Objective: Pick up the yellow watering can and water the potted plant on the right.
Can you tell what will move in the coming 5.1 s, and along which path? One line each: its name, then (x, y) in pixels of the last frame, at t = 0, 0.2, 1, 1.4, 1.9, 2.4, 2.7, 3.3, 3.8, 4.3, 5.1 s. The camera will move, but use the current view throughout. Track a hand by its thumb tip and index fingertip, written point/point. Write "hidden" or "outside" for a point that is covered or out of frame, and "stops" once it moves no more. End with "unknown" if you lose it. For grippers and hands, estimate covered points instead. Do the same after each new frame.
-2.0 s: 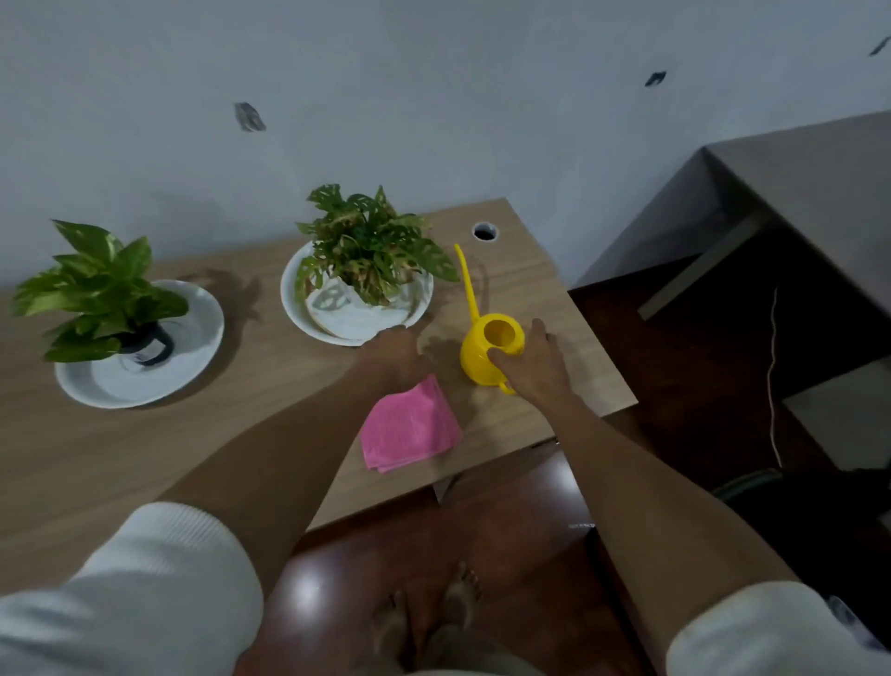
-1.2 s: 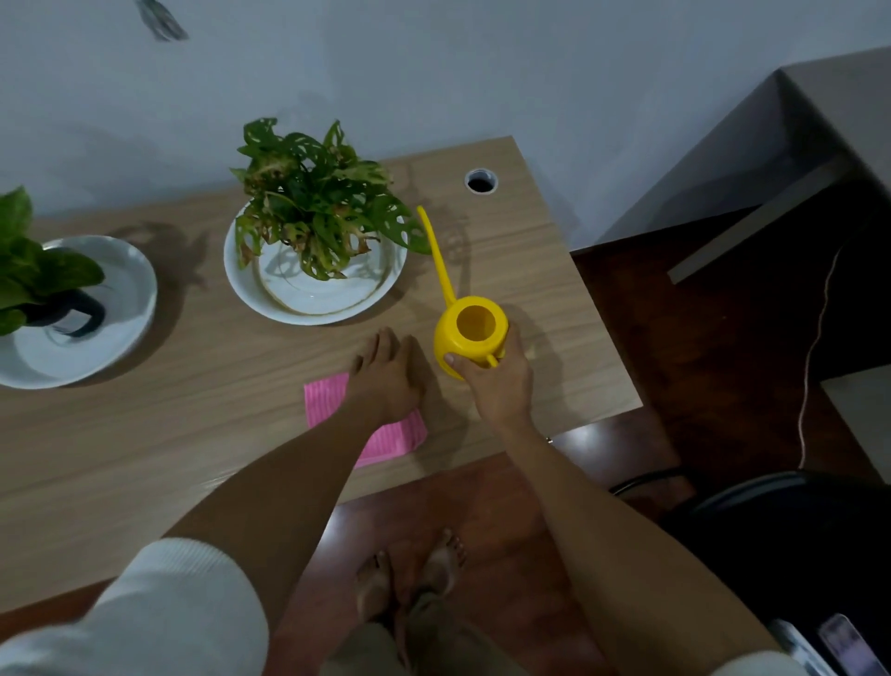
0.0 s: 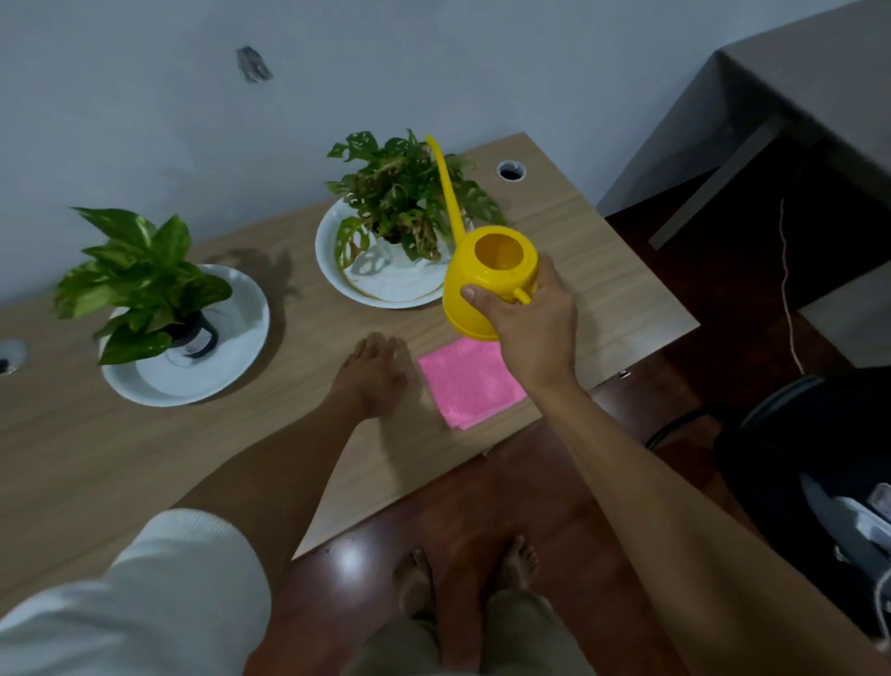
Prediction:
yellow watering can: (489, 279) (463, 282) (454, 264) (462, 271) (481, 265) (448, 256) (449, 275) (497, 277) (468, 243) (448, 264) (500, 271)
left hand: (406, 369)/(389, 341) (396, 381)/(378, 353) (391, 387)/(376, 354) stops
right hand: (470, 288)/(508, 258) (443, 287)/(485, 258) (424, 250)/(483, 232) (432, 254)/(488, 234) (451, 246)/(503, 229) (419, 236)/(473, 219) (428, 262)/(473, 238) (474, 267)/(520, 251) (437, 223)/(493, 209) (423, 254)/(473, 224) (477, 258)/(526, 243)

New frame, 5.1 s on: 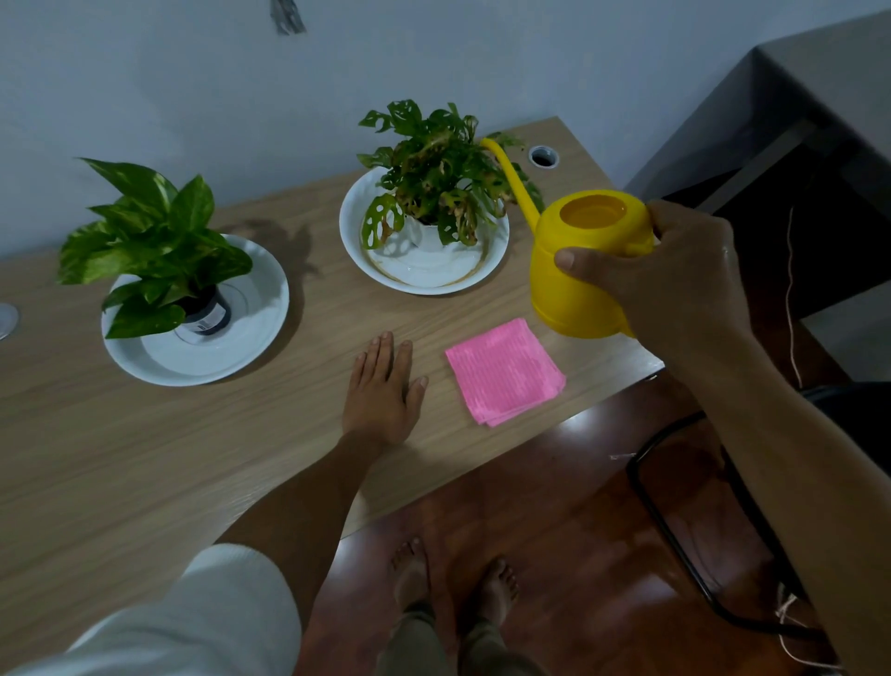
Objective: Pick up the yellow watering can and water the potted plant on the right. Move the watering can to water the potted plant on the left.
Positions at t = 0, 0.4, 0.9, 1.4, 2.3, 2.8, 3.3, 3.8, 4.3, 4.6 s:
yellow watering can: (586, 261) (560, 233) (555, 268) (588, 274) (545, 242) (519, 266) (354, 279) (235, 336) (245, 350) (271, 335)
left hand: (418, 378)/(403, 341) (417, 376)/(402, 341) (418, 377)/(403, 341) (419, 378)/(403, 343) (417, 378)/(402, 341) (366, 394)/(343, 355) (296, 421)/(263, 388) (268, 443)/(235, 411) stops
right hand: (560, 244)/(607, 232) (532, 209)/(578, 192) (531, 254)/(570, 230) (562, 263)/(608, 248) (515, 220)/(561, 203) (489, 249)/(539, 225) (316, 279)/(360, 226) (195, 346)/(224, 285) (191, 358)/(247, 298) (220, 341)/(260, 279)

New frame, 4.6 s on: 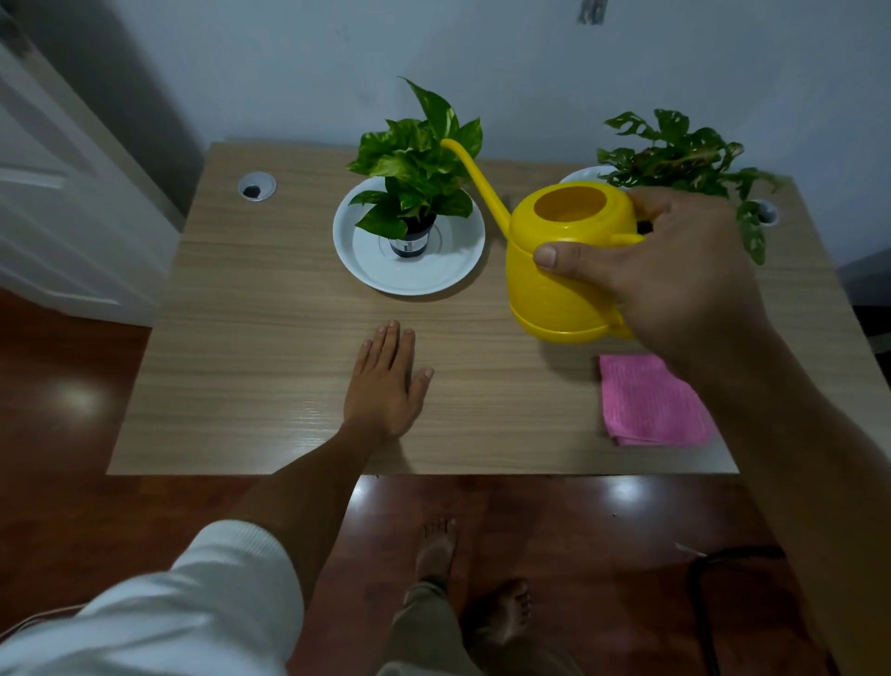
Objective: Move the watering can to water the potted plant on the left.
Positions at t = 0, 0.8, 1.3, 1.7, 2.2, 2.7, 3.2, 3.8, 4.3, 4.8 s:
yellow watering can: (568, 259) (540, 253) (581, 265) (574, 237) (549, 240) (583, 266) (593, 247) (566, 227) (557, 233) (587, 240)
left hand: (423, 367)/(405, 330) (423, 366)/(405, 330) (423, 367)/(405, 329) (423, 367)/(405, 329) (423, 366)/(405, 328) (423, 367)/(405, 330) (423, 366)/(405, 329) (423, 366)/(405, 329) (424, 366)/(404, 329) (480, 354)/(456, 316)
right hand: (539, 246)/(573, 211) (512, 242)/(549, 202) (554, 255)/(589, 216) (540, 222)/(585, 186) (521, 238)/(549, 187) (558, 261)/(587, 217) (567, 232)/(602, 196) (539, 218)/(577, 172) (534, 221)/(570, 184) (587, 258)/(628, 204)

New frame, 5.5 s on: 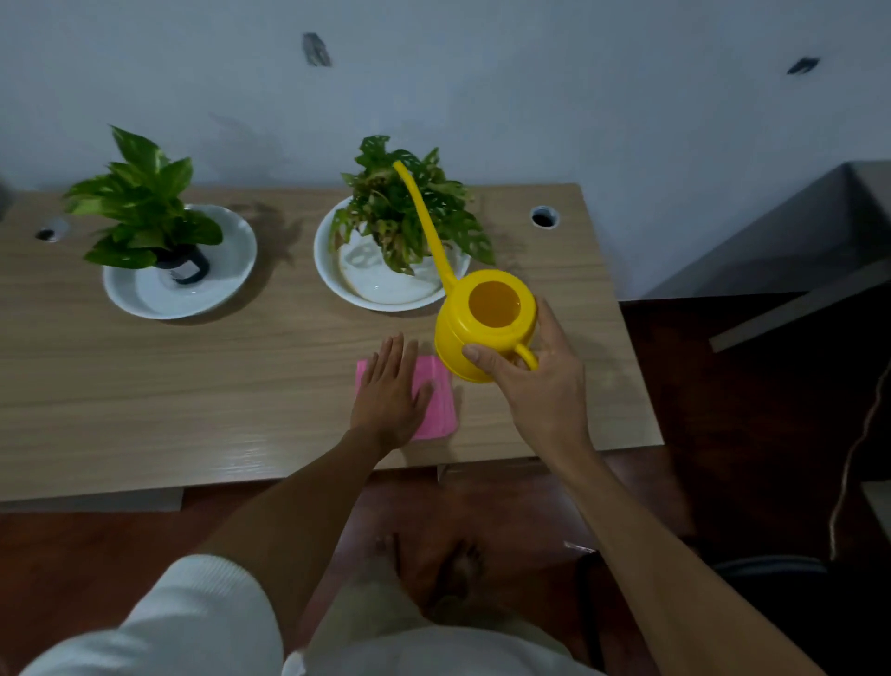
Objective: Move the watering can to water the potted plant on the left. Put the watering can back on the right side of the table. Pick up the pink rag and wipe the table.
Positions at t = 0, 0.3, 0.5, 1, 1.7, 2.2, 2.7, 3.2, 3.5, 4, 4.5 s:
yellow watering can: (483, 323) (542, 351) (548, 368) (556, 381) (564, 376) stops
pink rag: (415, 397) (415, 397) (415, 397) (415, 397) (415, 397) (415, 397) (415, 397) (408, 398) (394, 382) (364, 346) (361, 342)
left hand: (430, 381)/(409, 341) (487, 387)/(471, 345) (502, 392)/(484, 359) (513, 393)/(493, 358) (449, 369)/(449, 355) (420, 381)/(418, 352) (384, 379)/(383, 352) (370, 376)/(369, 375) (353, 357)/(351, 361) (325, 315)/(327, 313) (244, 367)/(238, 331)
right hand: (470, 346)/(507, 296) (536, 369)/(580, 327) (545, 378)/(587, 347) (552, 386)/(595, 363) (559, 392)/(611, 379) (543, 380)/(603, 365) (449, 356)/(464, 326) (438, 367)/(439, 365) (427, 344)/(430, 350) (405, 340)/(407, 332) (320, 335)/(373, 321)

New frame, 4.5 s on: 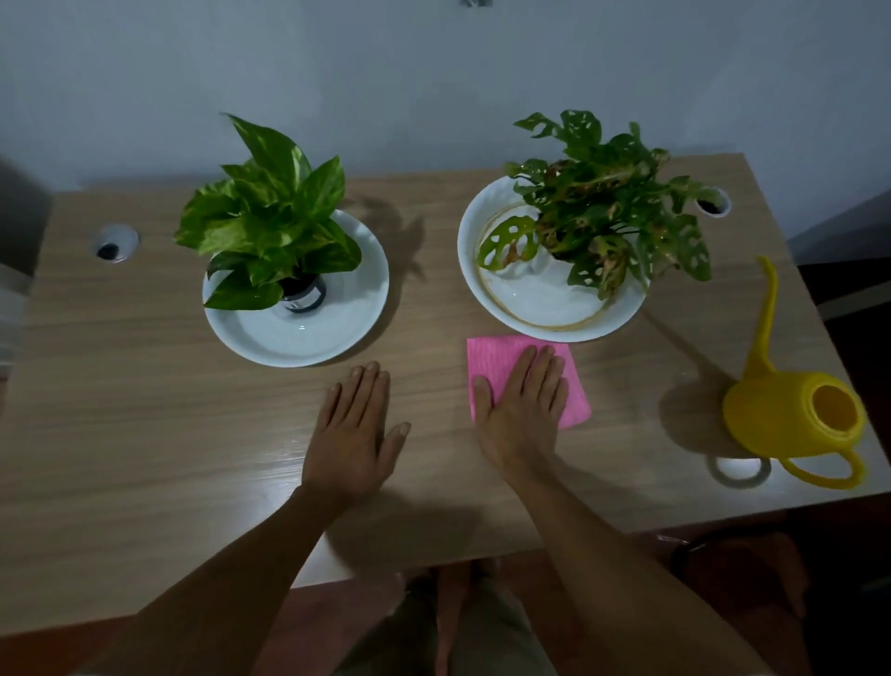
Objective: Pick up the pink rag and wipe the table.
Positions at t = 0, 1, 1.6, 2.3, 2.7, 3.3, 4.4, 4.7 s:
pink rag: (526, 379) (419, 248) (419, 231) (413, 238) (431, 307) (416, 267) (255, 418) (156, 339)
left hand: (399, 423)/(378, 373) (397, 420)/(374, 370) (399, 419)/(376, 371) (397, 420)/(375, 371) (398, 420)/(375, 371) (398, 420)/(375, 372) (162, 466)/(131, 427) (152, 475)/(120, 438)
right hand: (482, 375)/(537, 352) (402, 271)/(413, 239) (401, 241)/(423, 212) (383, 278)/(378, 234) (405, 326)/(404, 295) (392, 287)/(390, 257) (231, 432)/(244, 384) (146, 361)/(152, 319)

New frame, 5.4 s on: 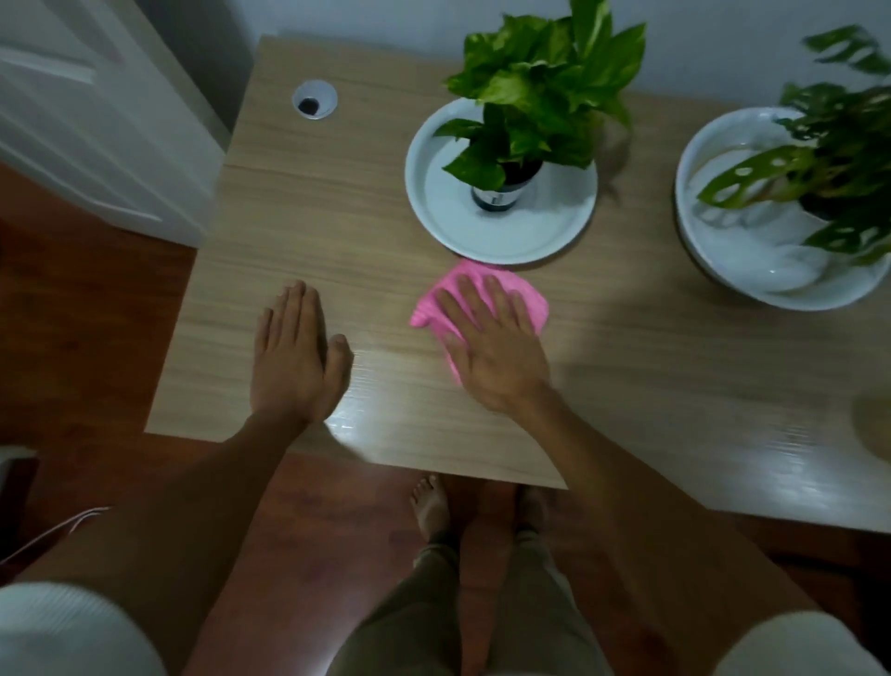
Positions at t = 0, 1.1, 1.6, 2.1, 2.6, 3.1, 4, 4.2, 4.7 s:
pink rag: (479, 314) (357, 194) (325, 222) (336, 142) (315, 275) (248, 212) (448, 320) (456, 318) (632, 322)
left hand: (335, 336)/(303, 293) (300, 319)/(270, 279) (287, 319)/(261, 281) (250, 348)/(214, 309) (247, 353)/(213, 310) (240, 352)/(199, 308) (233, 355)/(193, 319) (294, 367)/(267, 320) (537, 394)/(517, 341)
right hand: (449, 331)/(444, 288) (327, 204)/(335, 171) (292, 245)/(293, 205) (294, 149)/(306, 119) (294, 312)/(277, 279) (217, 239)/(208, 201) (415, 343)/(413, 308) (422, 340)/(421, 296) (598, 335)/(599, 292)

